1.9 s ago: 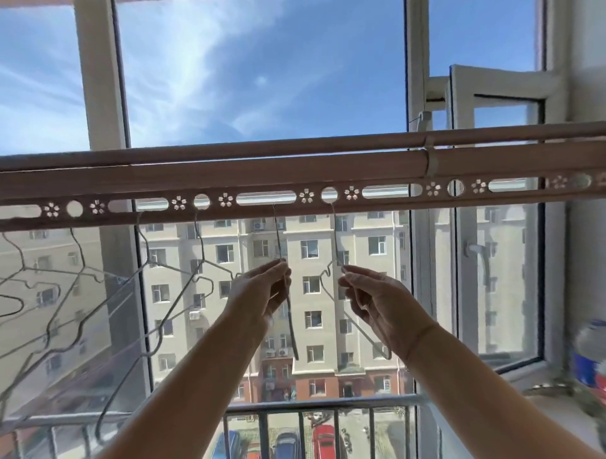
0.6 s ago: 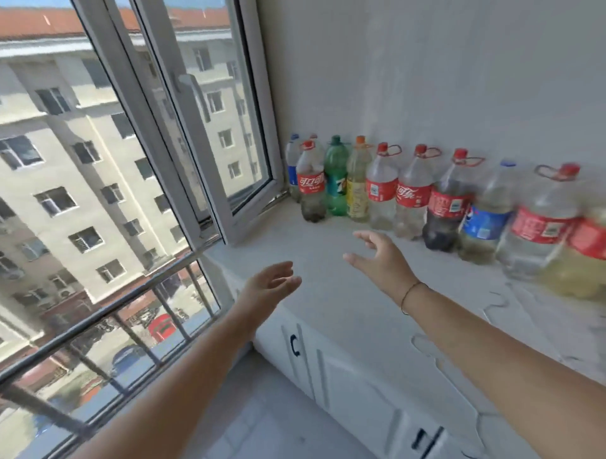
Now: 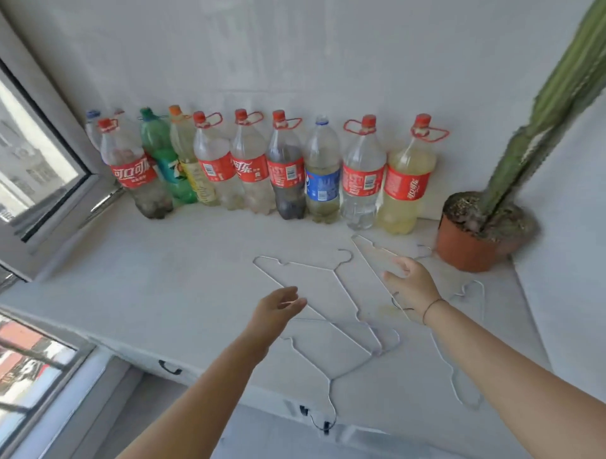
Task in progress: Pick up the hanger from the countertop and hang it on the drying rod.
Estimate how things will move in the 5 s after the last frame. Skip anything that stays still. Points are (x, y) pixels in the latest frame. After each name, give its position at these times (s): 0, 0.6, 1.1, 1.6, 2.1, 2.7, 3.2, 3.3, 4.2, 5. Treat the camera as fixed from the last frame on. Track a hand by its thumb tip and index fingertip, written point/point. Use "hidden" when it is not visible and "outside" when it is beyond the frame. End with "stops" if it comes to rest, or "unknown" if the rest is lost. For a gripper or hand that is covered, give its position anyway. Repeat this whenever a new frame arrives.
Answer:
pale gray-blue wire hanger: (331, 352) (331, 352) (331, 352) (331, 352) (335, 350) (336, 348) (352, 333) (347, 327) (175, 330) outside
cream wire hanger: (386, 265) (386, 265) (386, 265) (383, 270) (381, 272) (380, 270) (412, 276) (409, 269) (222, 253) outside
left hand: (305, 300)/(300, 289) (369, 317)/(364, 312) (345, 301)/(342, 299) (335, 343)/(334, 329) (329, 361)/(330, 353) (326, 366)/(326, 363) (338, 337)/(341, 337) (333, 320)/(337, 322) (101, 305)/(115, 305) outside
right hand: (381, 273)/(390, 261) (420, 287)/(421, 296) (399, 282)/(404, 292) (398, 279)/(403, 285) (399, 284)/(407, 292) (403, 261)/(400, 261) (416, 266)/(406, 259) (416, 258)/(405, 252) (196, 238)/(180, 242) outside

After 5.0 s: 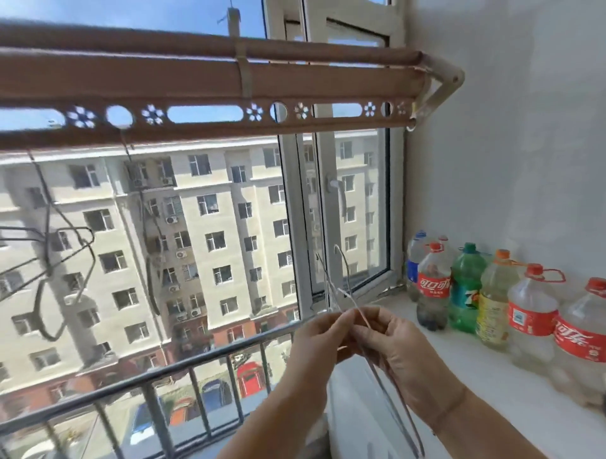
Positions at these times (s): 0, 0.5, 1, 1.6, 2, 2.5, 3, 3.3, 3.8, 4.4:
pale gray-blue wire hanger: (365, 364) (282, 247) (248, 209) (218, 214) (375, 238) stops
cream wire hanger: (383, 360) (321, 254) (320, 213) (297, 214) (320, 225) stops
left hand: (354, 315)/(369, 320) (271, 207)/(278, 210) (239, 168)/(244, 172) (199, 200)/(206, 201) (258, 314)/(258, 310) (447, 415)/(437, 397) outside outside outside outside
right hand: (350, 325)/(344, 314) (297, 206)/(287, 207) (301, 168)/(294, 173) (320, 186)/(306, 197) (347, 279)/(346, 283) (536, 421)/(545, 415) outside outside outside outside

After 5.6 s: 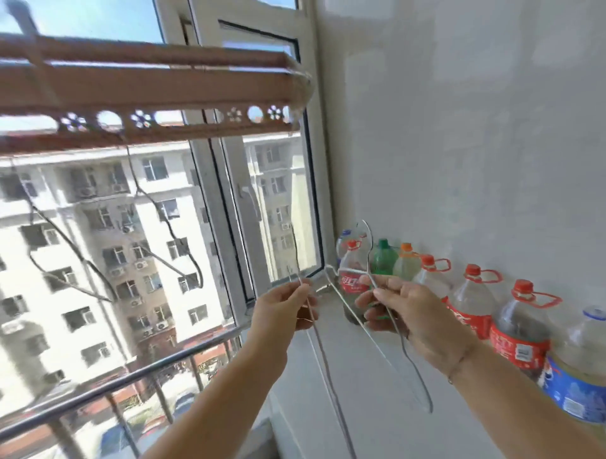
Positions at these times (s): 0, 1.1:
pinkish white wire hanger: (314, 345) (235, 230)
light blue wire hanger: (383, 326) (249, 209)
left hand: (307, 288)/(315, 288) (205, 176)/(213, 180)
right hand: (372, 290)/(357, 282) (250, 172)/(241, 175)

